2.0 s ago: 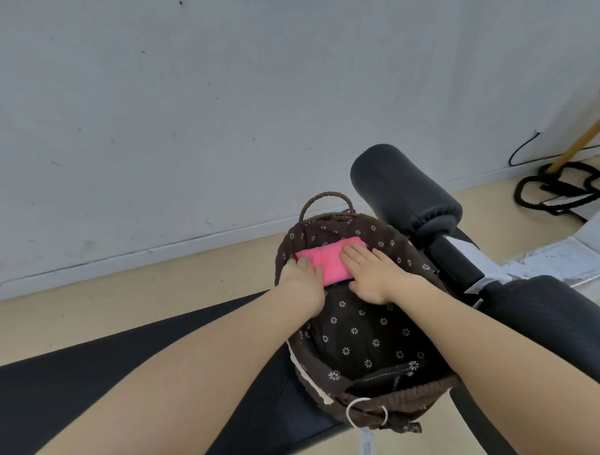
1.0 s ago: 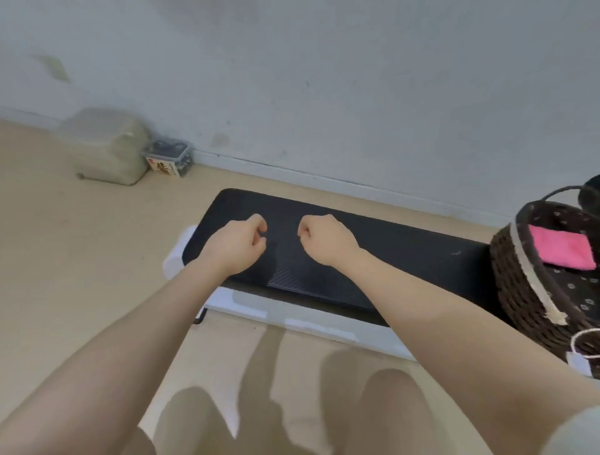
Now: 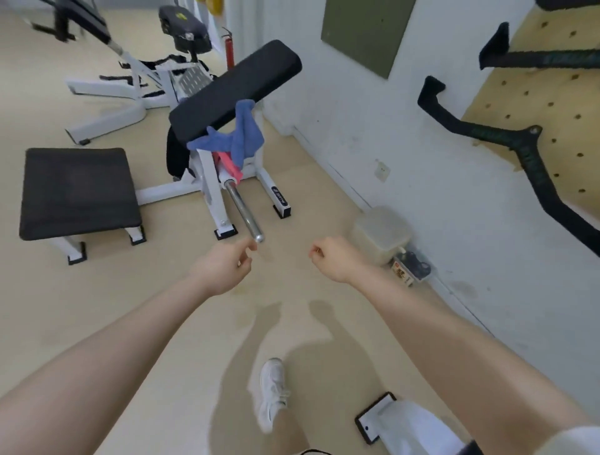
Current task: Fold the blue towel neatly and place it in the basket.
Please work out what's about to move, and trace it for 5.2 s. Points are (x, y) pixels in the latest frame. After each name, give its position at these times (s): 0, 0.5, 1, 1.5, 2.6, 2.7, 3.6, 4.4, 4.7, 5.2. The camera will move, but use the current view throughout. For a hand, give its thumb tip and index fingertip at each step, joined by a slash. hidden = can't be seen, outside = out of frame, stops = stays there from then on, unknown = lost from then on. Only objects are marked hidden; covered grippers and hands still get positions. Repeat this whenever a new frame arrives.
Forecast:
blue towel: hidden (181, 102) (181, 102) (181, 102) (186, 104) (186, 102) (169, 36) (176, 37) (189, 94) (256, 170)
left hand: (249, 255)/(253, 247) (138, 132)/(145, 126) (127, 89)/(134, 89) (139, 54)/(144, 55) (178, 100)/(178, 103) (180, 98)/(180, 101) (171, 22)/(175, 27) (187, 26)/(186, 21) (215, 76)/(209, 64) (292, 164)/(289, 152)
right hand: (315, 252)/(316, 262) (193, 127)/(194, 134) (167, 93)/(163, 96) (172, 52)/(172, 58) (189, 85)/(190, 89) (188, 82)/(189, 86) (187, 30)/(187, 31) (182, 26)/(190, 27) (211, 78)/(206, 72) (283, 167)/(280, 166)

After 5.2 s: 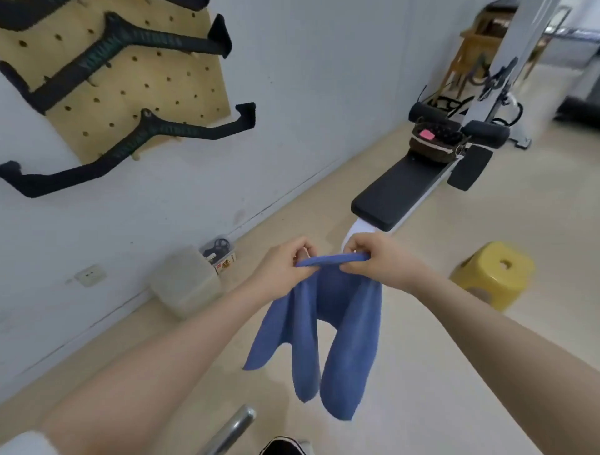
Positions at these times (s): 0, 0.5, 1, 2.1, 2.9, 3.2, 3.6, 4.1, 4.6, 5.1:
blue towel: (328, 314) (424, 208) (427, 158) (405, 115) (414, 179) (426, 182) (427, 184) (406, 199) (406, 203) (393, 189)
left hand: (316, 267)/(314, 263) (382, 193)/(384, 194) (390, 152)/(392, 156) (386, 138)/(383, 144) (403, 199)/(403, 201) (416, 209)/(415, 213) (403, 214)/(402, 213) (398, 221)/(392, 226) (388, 223)/(391, 223) (379, 235)/(369, 237)
right hand: (340, 264)/(348, 262) (422, 174)/(424, 176) (445, 145)/(446, 146) (417, 120)/(420, 117) (421, 181)/(423, 183) (435, 183)/(440, 182) (414, 192)/(421, 190) (376, 203)/(367, 206) (371, 199)/(366, 201) (368, 208)/(359, 200)

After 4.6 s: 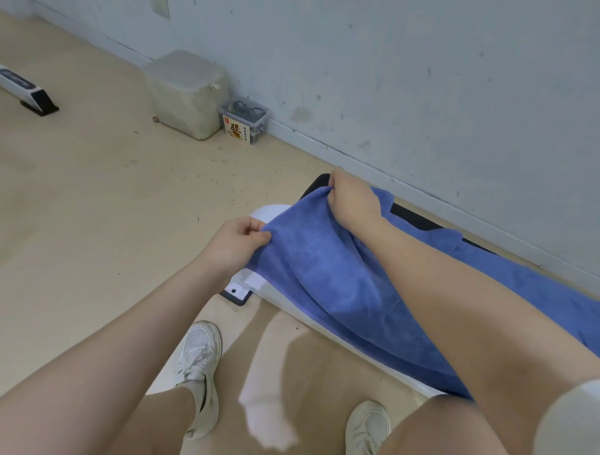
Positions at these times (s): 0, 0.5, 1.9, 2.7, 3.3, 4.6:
blue towel: (394, 305) (419, 253) (413, 279) (383, 266) (383, 266) (370, 255)
left hand: (268, 232)/(270, 237) (237, 227)/(229, 206) (580, 354)/(591, 339) (548, 287)/(540, 256) (528, 353)/(521, 306) (363, 290)/(380, 266)
right hand: (340, 187)/(335, 185) (316, 193)/(324, 161) outside (592, 308)/outside outside (451, 261)/(473, 286)

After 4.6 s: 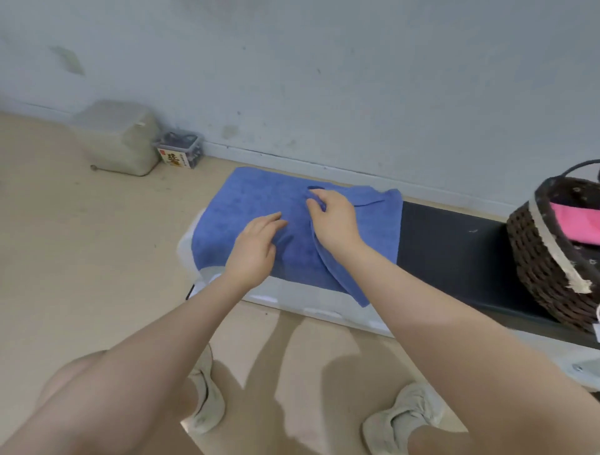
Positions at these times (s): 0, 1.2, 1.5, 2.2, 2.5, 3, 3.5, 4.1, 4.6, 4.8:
blue towel: (300, 230) (310, 209) (311, 218) (312, 213) (313, 209) (323, 220) (325, 209) (375, 222) (370, 179) (390, 96)
left hand: (264, 242)/(280, 224) (265, 219)/(268, 212) (274, 220)/(271, 207) (280, 220)/(285, 212) (285, 217)/(286, 211) (291, 197)/(295, 195) (252, 147)/(251, 140) (258, 120)/(260, 123) (301, 58)/(299, 49) (308, 7)/outside
right hand: (315, 201)/(323, 211) (279, 219)/(274, 220) (301, 219)/(301, 222) (295, 216)/(289, 218) (296, 223)/(282, 218) (290, 229)/(299, 225) (412, 261)/(403, 251) outside (557, 103)/(552, 84) (584, 35)/(596, 24)

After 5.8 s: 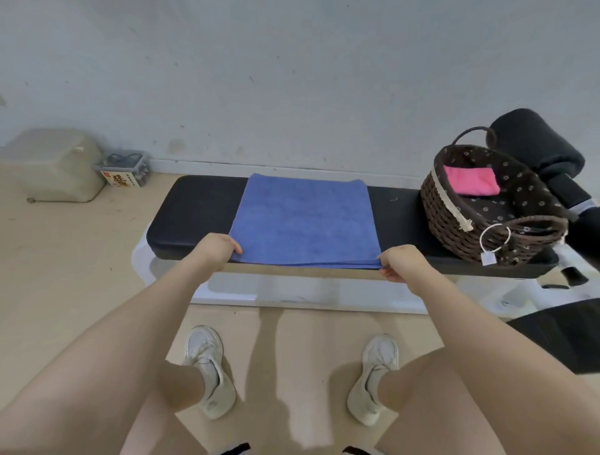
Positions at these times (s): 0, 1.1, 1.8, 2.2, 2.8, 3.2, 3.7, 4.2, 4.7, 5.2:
blue towel: (306, 222) (315, 221) (314, 218) (314, 216) (315, 211) (315, 211) (314, 218) (314, 218) (314, 218) (323, 217)
left hand: (230, 250)/(241, 255) (247, 232)/(252, 241) (258, 183)/(257, 198) (253, 180)/(250, 194) (246, 193)/(244, 201) (254, 215)/(246, 214) (269, 202)/(270, 183) (300, 227)/(278, 189) (312, 225)/(297, 192) (339, 234)/(327, 193)
right hand: (387, 266)/(380, 263) (403, 228)/(400, 236) (379, 193)/(374, 199) (376, 187)/(375, 193) (387, 212)/(386, 223) (382, 224)/(387, 233) (355, 199)/(355, 190) (313, 210)/(323, 190) (362, 208)/(386, 206) (362, 206)/(368, 212)

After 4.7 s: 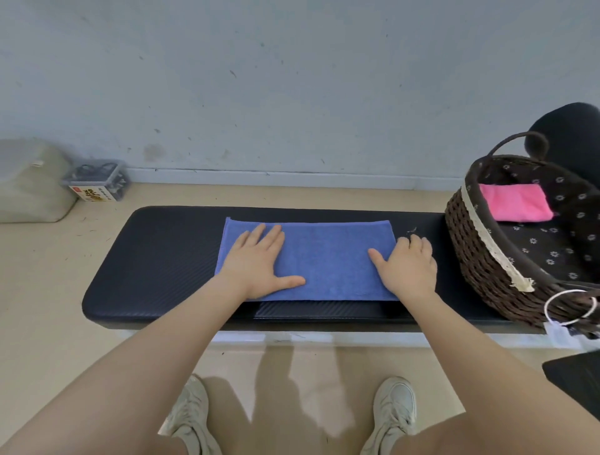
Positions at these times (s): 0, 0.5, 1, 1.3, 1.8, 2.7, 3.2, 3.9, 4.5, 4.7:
blue towel: (312, 261) (320, 260) (295, 260) (262, 257) (266, 256) (268, 261) (254, 261) (257, 263) (298, 261) (284, 260)
left hand: (305, 276)/(285, 227) (342, 285)/(324, 225) (284, 246)/(285, 227) (224, 236)/(243, 240) (258, 244)/(256, 226) (262, 259)/(254, 225) (232, 250)/(222, 228) (263, 281)/(243, 231) (315, 293)/(302, 229) (293, 264)/(289, 231)
right hand: (371, 246)/(402, 238) (371, 245)/(379, 250) (299, 219)/(296, 209) (236, 233)/(239, 231) (257, 266)/(277, 236) (266, 271)/(281, 232) (254, 262)/(271, 223) (273, 264)/(293, 256) (311, 259)/(311, 246) (291, 252)/(294, 232)

